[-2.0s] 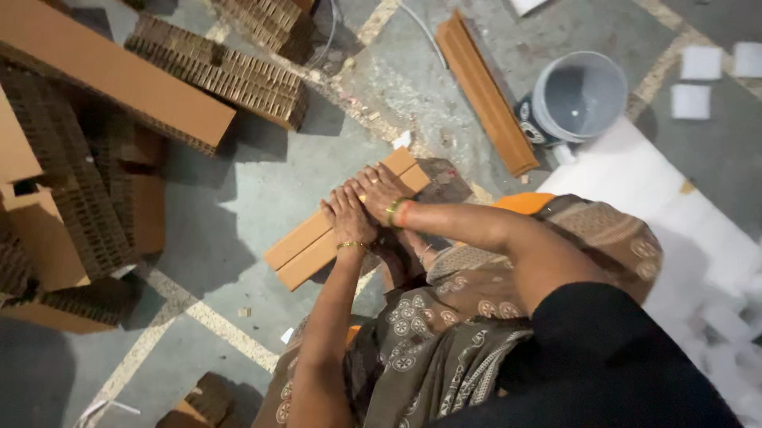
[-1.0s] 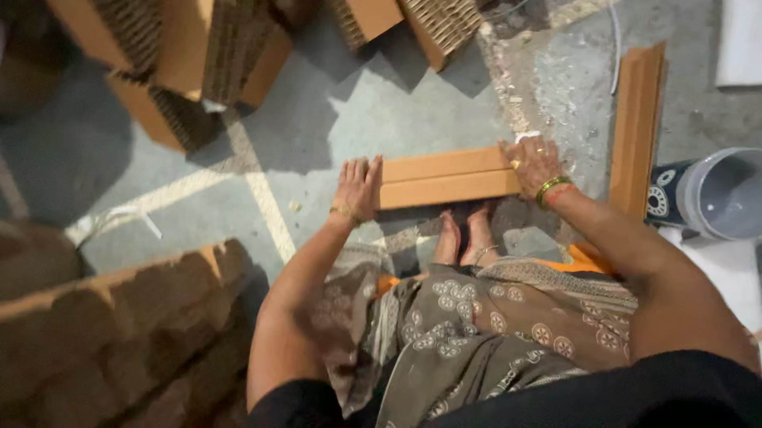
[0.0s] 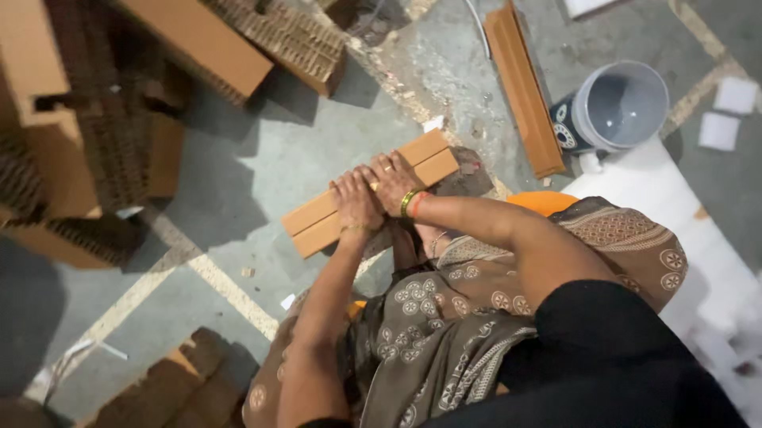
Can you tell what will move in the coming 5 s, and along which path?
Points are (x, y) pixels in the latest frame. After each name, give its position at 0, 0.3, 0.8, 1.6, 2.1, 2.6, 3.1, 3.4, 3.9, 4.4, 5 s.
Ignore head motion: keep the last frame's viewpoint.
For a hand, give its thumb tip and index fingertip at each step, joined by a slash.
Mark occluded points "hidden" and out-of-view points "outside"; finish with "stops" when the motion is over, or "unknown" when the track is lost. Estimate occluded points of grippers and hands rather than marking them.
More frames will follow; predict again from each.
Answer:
honeycomb cardboard block with brown edge guards: (371, 194) (371, 187) (370, 189) (353, 186) (377, 200) (360, 207) (363, 214) (370, 209) (373, 191) (368, 195) (362, 194)
left hand: (378, 208)/(358, 167) (382, 203)/(356, 163) (317, 225)/(312, 183) (322, 237)/(287, 199) (393, 203)/(371, 175) (373, 214)/(349, 179) (312, 253)/(290, 221) (331, 264)/(299, 224) (285, 221)/(248, 214) (263, 228)/(269, 227) (286, 214)/(272, 212)
right hand: (383, 200)/(363, 163) (381, 193)/(364, 163) (434, 187)/(399, 133) (420, 179)/(392, 146) (379, 207)/(357, 179) (374, 209)/(354, 183) (435, 189)/(402, 156) (436, 182)/(400, 153) (438, 162)/(445, 114) (441, 139)/(433, 136) (416, 150)/(425, 131)

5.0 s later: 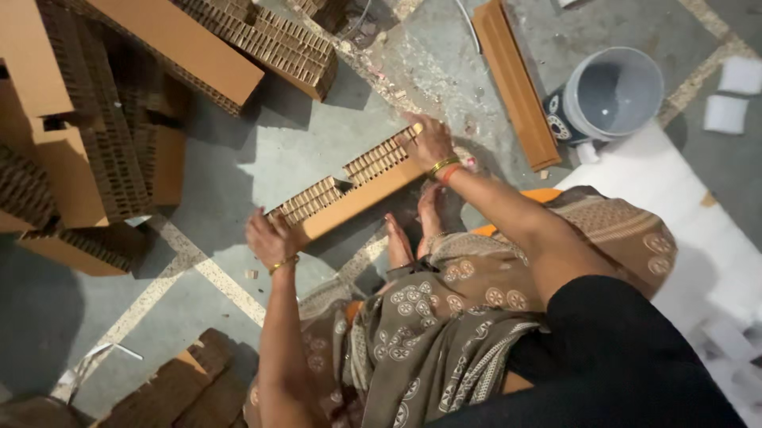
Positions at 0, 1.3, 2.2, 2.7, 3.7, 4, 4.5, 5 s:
honeycomb cardboard block with brown edge guards: (349, 188) (361, 194) (349, 205) (355, 198) (363, 203) (359, 213) (357, 201) (354, 198)
left hand: (275, 208)/(262, 207) (353, 188)/(341, 174) (290, 221)/(288, 212) (300, 211)/(294, 202) (342, 203)/(334, 186) (296, 231)/(283, 218) (299, 222)/(293, 212) (345, 201)/(333, 187)
right hand: (400, 143)/(409, 125) (355, 189)/(347, 168) (390, 166)/(383, 147) (389, 167)/(382, 146) (349, 202)/(334, 188) (394, 163)/(386, 141) (389, 154)/(384, 136) (341, 196)/(326, 176)

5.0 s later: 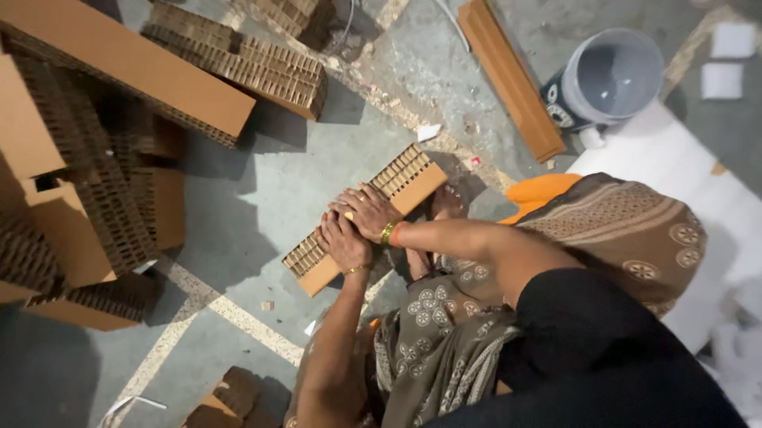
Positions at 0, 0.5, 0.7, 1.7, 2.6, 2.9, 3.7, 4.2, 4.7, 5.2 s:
honeycomb cardboard block with brown edge guards: (364, 220) (363, 214) (365, 218) (380, 215) (388, 207) (382, 212) (384, 207) (384, 210) (384, 203) (382, 228)
left hand: (354, 224)/(341, 210) (353, 216)/(340, 203) (354, 222)/(341, 206) (315, 248)/(300, 236) (377, 214)/(365, 201) (334, 242)/(313, 225) (327, 243)/(311, 230) (368, 214)/(354, 200) (367, 207)/(353, 192) (316, 260)/(304, 246)
right hand: (350, 219)/(332, 201) (349, 214)/(334, 198) (352, 219)/(337, 202) (415, 172)/(408, 148) (375, 211)/(354, 198) (392, 183)/(382, 162) (411, 162)/(402, 141) (362, 209)/(344, 194) (361, 202)/(345, 189) (411, 173)/(404, 151)

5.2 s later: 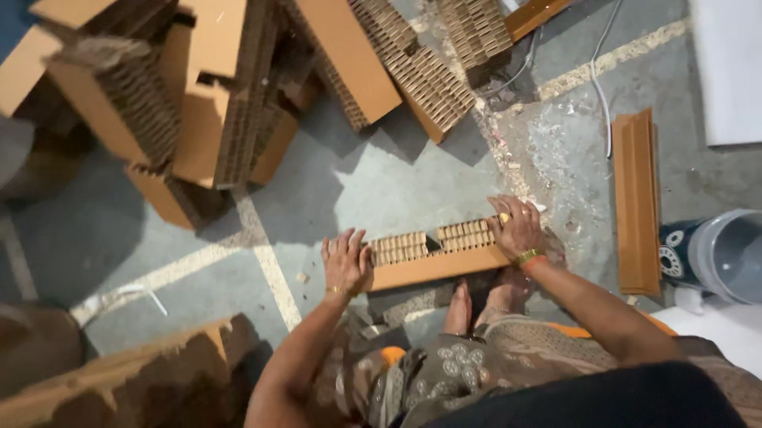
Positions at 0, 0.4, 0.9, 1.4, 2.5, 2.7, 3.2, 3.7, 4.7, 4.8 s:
honeycomb cardboard block with brown edge guards: (435, 254) (438, 242) (428, 240) (424, 231) (424, 247) (424, 250) (425, 247) (422, 258) stops
left hand: (366, 249)/(361, 231) (371, 230)/(365, 215) (342, 269)/(343, 266) (347, 253)/(345, 256) (430, 211)/(420, 193) (431, 213)/(422, 198) (344, 227)/(334, 226) (384, 230)/(377, 230) (417, 220)/(412, 219) (415, 219)/(411, 218)
right hand: (490, 221)/(495, 198) (490, 207)/(495, 185) (542, 214)/(535, 232) (544, 200)/(522, 207) (425, 195)/(431, 174) (427, 196)/(432, 177) (479, 189)/(483, 178) (448, 215)/(456, 202) (419, 220)/(421, 217) (418, 223)/(419, 221)

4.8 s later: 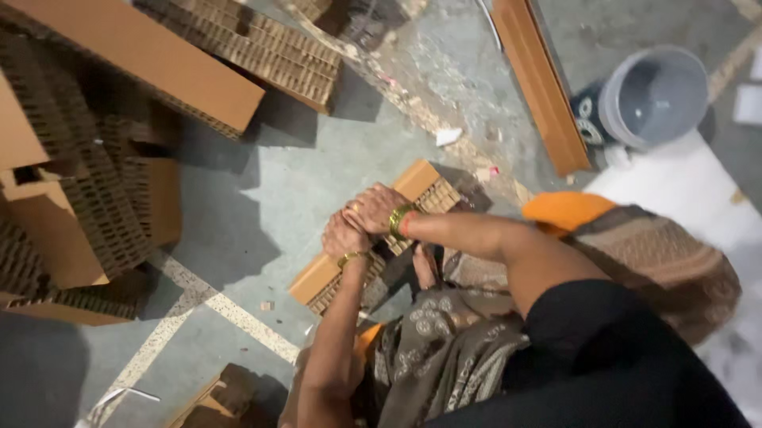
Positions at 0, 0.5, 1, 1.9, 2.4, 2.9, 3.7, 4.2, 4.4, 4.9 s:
honeycomb cardboard block with brown edge guards: (375, 235) (374, 226) (373, 242) (373, 239) (362, 217) (375, 224) (376, 231) (381, 228) (382, 226) (379, 232)
left hand: (348, 209)/(344, 208) (333, 221)/(332, 224) (297, 265)/(302, 268) (348, 221)/(346, 219) (338, 206)/(336, 211) (295, 251)/(304, 253) (345, 210)/(345, 215) (351, 210)/(351, 211) (354, 204)/(353, 207) (293, 261)/(303, 264)
right hand: (351, 215)/(352, 209) (369, 193)/(371, 182) (394, 182)/(389, 170) (351, 220)/(362, 219) (351, 195)/(367, 188) (409, 150)/(405, 146) (347, 218)/(367, 210) (354, 209)/(366, 207) (357, 208)/(370, 206) (414, 154)/(411, 148)

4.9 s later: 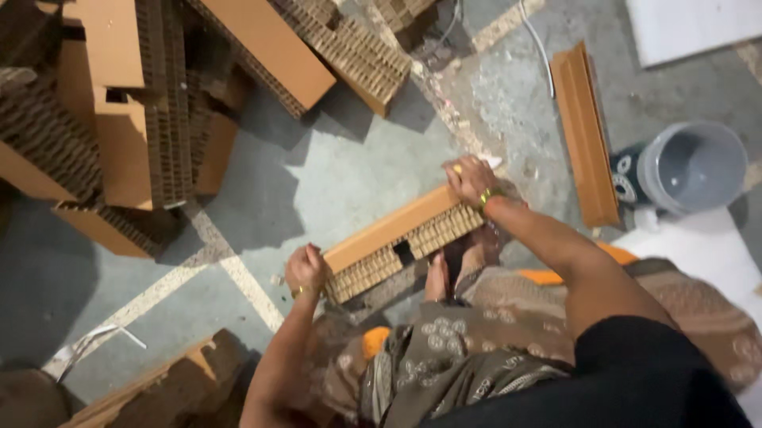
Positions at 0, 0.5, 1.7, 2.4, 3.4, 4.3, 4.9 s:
honeycomb cardboard block with brown edge guards: (396, 240) (397, 236) (381, 225) (397, 252) (396, 247) stops
left hand: (311, 245)/(318, 252) (312, 240)/(317, 244) (262, 241)/(292, 252) (331, 245)/(329, 243) (392, 224)/(385, 219) (312, 245)/(313, 245) (313, 245)/(312, 247)
right hand: (449, 172)/(446, 168) (447, 166)/(457, 162) (471, 171)/(474, 194) (429, 206)/(429, 180) (391, 218)/(391, 205) (446, 195)/(441, 180) (440, 196)/(436, 178)

